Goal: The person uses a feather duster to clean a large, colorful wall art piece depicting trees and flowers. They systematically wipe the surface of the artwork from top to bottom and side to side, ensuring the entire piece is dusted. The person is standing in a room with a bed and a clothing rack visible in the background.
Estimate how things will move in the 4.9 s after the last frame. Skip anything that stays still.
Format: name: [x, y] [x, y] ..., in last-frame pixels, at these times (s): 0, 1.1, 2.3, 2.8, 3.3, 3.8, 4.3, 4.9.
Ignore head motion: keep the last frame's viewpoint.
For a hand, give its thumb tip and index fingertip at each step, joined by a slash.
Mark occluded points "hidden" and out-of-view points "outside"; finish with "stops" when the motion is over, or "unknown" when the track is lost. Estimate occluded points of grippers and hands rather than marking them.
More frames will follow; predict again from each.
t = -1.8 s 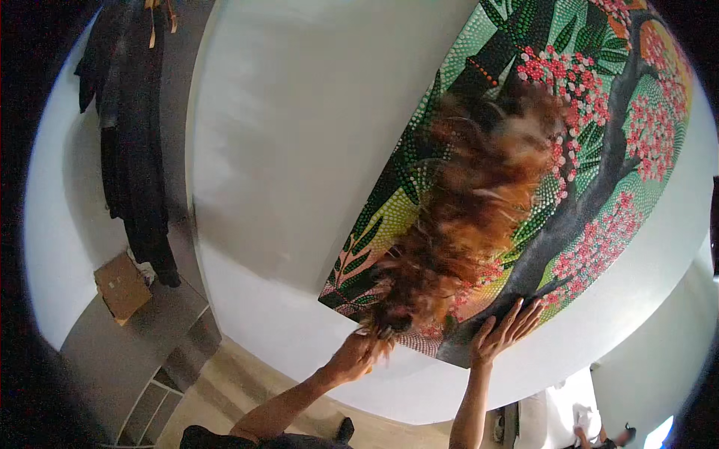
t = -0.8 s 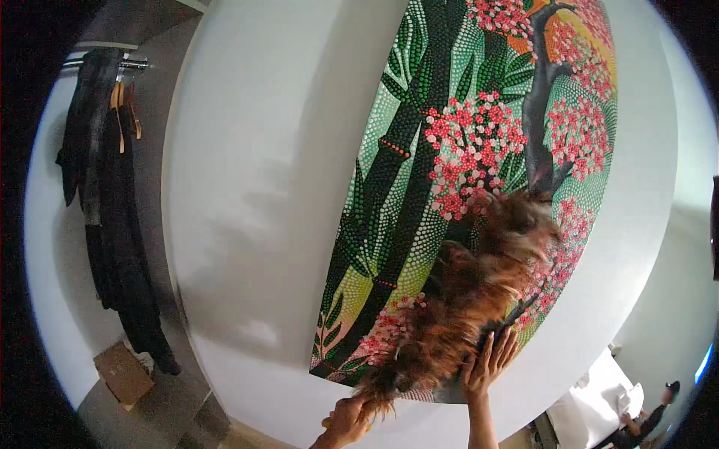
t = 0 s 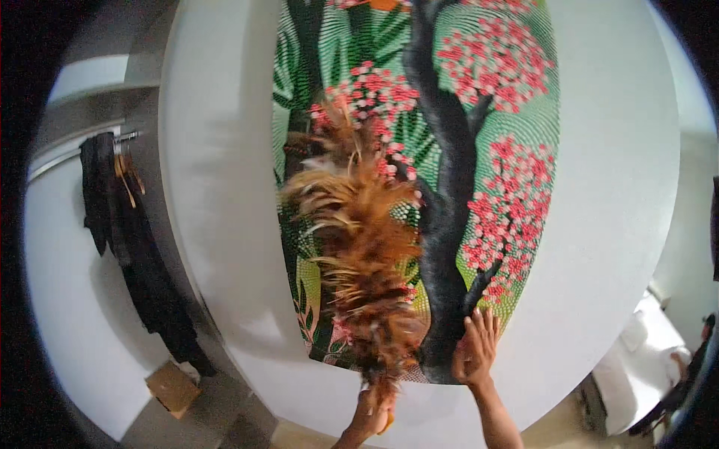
brown feather duster: [362, 247] [445, 246] [420, 203] [399, 238] [388, 334] [400, 328] [400, 299] [414, 236]
small orange cloth: [386, 424] [447, 413] [449, 394] [452, 395] [422, 429] [431, 431] [443, 423] [465, 408]
left hand: [387, 388]/[389, 386] [448, 383]/[445, 393] [446, 354]/[447, 362] [445, 363]/[446, 372] [424, 412]/[421, 415] [433, 412]/[431, 416] [442, 402]/[442, 403] [466, 377]/[471, 376]
right hand: [461, 343]/[467, 319] [519, 315]/[524, 289] stops

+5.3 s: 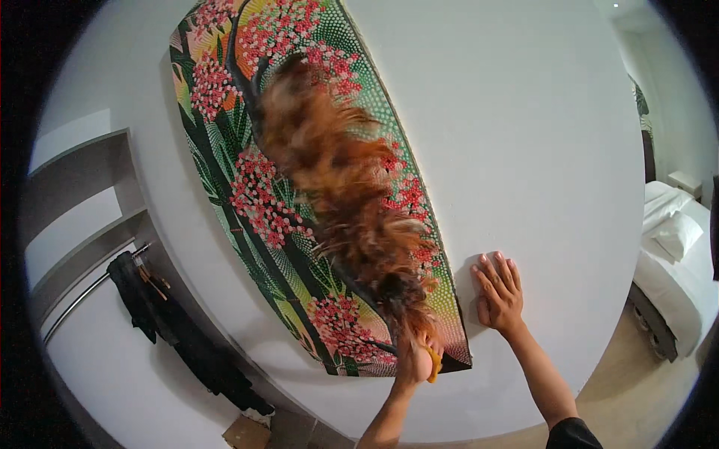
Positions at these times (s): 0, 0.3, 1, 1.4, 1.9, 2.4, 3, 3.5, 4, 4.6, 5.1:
brown feather duster: [351, 202] [378, 173] [334, 185] [363, 163] [313, 205] [311, 215] [340, 202] [321, 201] [333, 196] [316, 217] [316, 213]
small orange cloth: [435, 364] [434, 354] [426, 345] [419, 343] [407, 346] [395, 356] [418, 355] stops
left hand: [419, 323]/[437, 321] [426, 306]/[442, 308] [409, 298]/[420, 301] [404, 295]/[418, 298] [385, 300]/[403, 302] [378, 316]/[396, 316] [399, 311]/[418, 316] [394, 311]/[413, 313] [391, 311]/[410, 310] [396, 313]/[410, 318] [391, 312]/[405, 320]

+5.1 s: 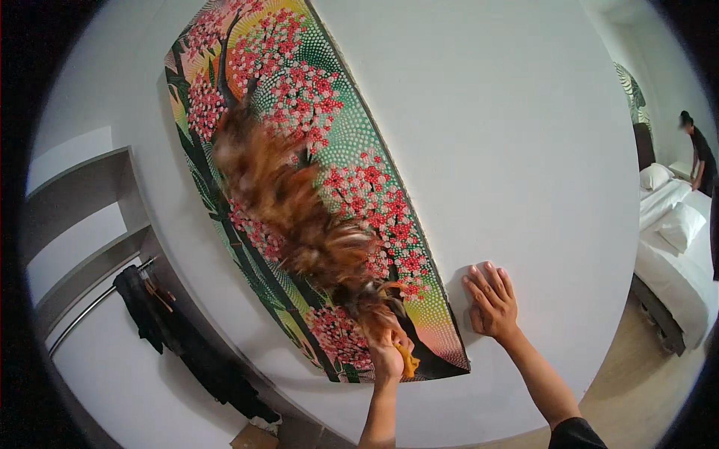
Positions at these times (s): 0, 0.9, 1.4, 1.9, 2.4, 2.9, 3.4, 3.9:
brown feather duster: [309, 227] [314, 217] [326, 208] [331, 196] [350, 192] [345, 198] [285, 241] [272, 259]
small orange cloth: [408, 361] [403, 363] [400, 365] [404, 366] [405, 370] [405, 374] [382, 379] [357, 390]
left hand: [385, 320]/[399, 328] [383, 322]/[396, 329] [382, 323]/[396, 330] [390, 323]/[397, 331] [389, 325]/[399, 339] [391, 328]/[403, 337] [360, 336]/[372, 343] [347, 344]/[357, 342]
right hand: [479, 305]/[468, 278] [477, 302]/[467, 278] [480, 302]/[469, 279] [481, 302]/[469, 278] [480, 302]/[470, 278] [479, 302]/[470, 274] [378, 323]/[375, 293] [353, 360]/[354, 332]

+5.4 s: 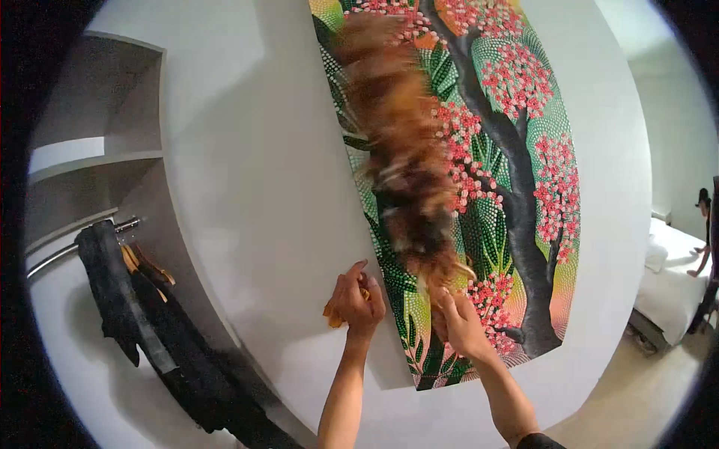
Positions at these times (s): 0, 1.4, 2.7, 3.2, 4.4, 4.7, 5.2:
brown feather duster: [402, 157] [399, 91] [521, 75] [542, 30] outside [494, 29] [514, 133]
small orange cloth: [335, 314] [332, 315] [473, 283] [495, 280] [411, 299] [436, 287] [507, 301]
left hand: [368, 277]/[362, 263] [368, 278]/[365, 267] [522, 245]/[517, 247] [545, 245]/[538, 250] [477, 255]/[473, 256] [493, 242]/[488, 244] [560, 252]/[555, 252]
right hand: [443, 290]/[443, 310] [460, 210]/[463, 240] [563, 179]/[566, 207] [560, 119]/[566, 150] [454, 59]/[460, 88] [523, 111]/[527, 143] [559, 255]/[547, 274]

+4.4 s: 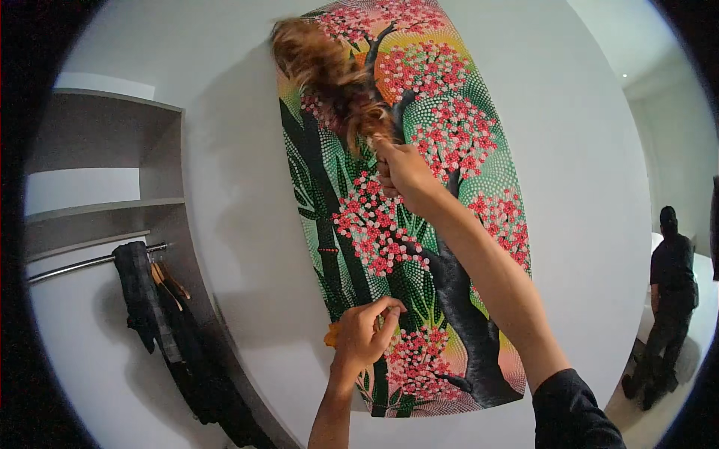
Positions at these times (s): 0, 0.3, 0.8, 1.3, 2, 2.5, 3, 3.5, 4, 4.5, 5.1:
brown feather duster: [337, 84] [411, 97] [453, 194] [408, 214] [496, 217] [433, 235] [458, 211] [471, 210] [447, 219] [423, 223] [410, 228]
small orange cloth: [333, 336] [354, 330] [425, 353] [488, 365] [509, 376] [502, 374] [504, 367] [497, 371] [500, 373] [496, 368] [490, 367]
left hand: [395, 309]/[397, 309] [413, 300]/[416, 300] [492, 313]/[496, 311] [484, 328]/[487, 342] [498, 331]/[504, 336] [492, 332]/[494, 339] [498, 329]/[501, 335] [486, 330]/[492, 333] [498, 328]/[501, 332] [484, 327]/[490, 332] [476, 327]/[485, 332]
right hand: [380, 135]/[387, 162] [449, 176]/[453, 207] [496, 315]/[483, 332] [533, 323]/[525, 325] [551, 281]/[560, 261] unknown

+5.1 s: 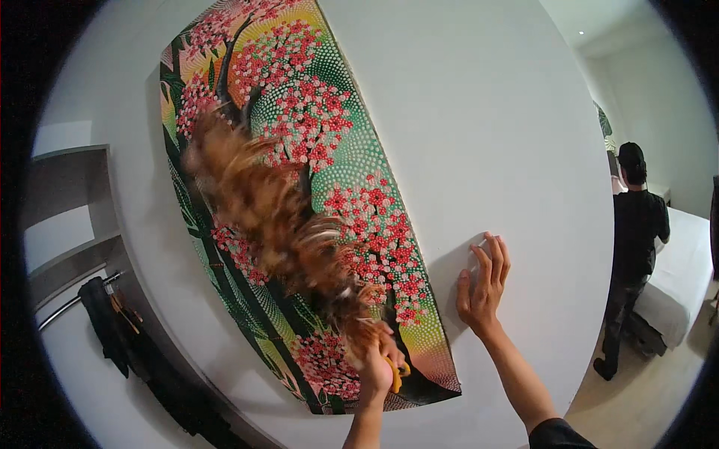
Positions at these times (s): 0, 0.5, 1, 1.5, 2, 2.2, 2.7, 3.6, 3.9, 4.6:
brown feather duster: [286, 230] [356, 201] [300, 230] [302, 245] [297, 261] [296, 285] [334, 209] [285, 288] [301, 274] [303, 262]
small orange cloth: [397, 374] [400, 378] [402, 390] [401, 395] [374, 414] [358, 424] [346, 412] [334, 420] [338, 414] [359, 420]
left hand: [374, 331]/[390, 334] [377, 333]/[396, 335] [385, 341]/[403, 339] [401, 350]/[407, 351] [406, 365]/[404, 373] [387, 403]/[401, 403] outside outside outside outside
right hand: [472, 272]/[476, 248] [471, 271]/[476, 247] [445, 337]/[443, 323] [407, 360]/[408, 348] [414, 348]/[413, 340] [425, 339]/[421, 334] [432, 328]/[434, 334] [392, 360]/[391, 359] [392, 366]/[390, 364] [412, 360]/[410, 356]

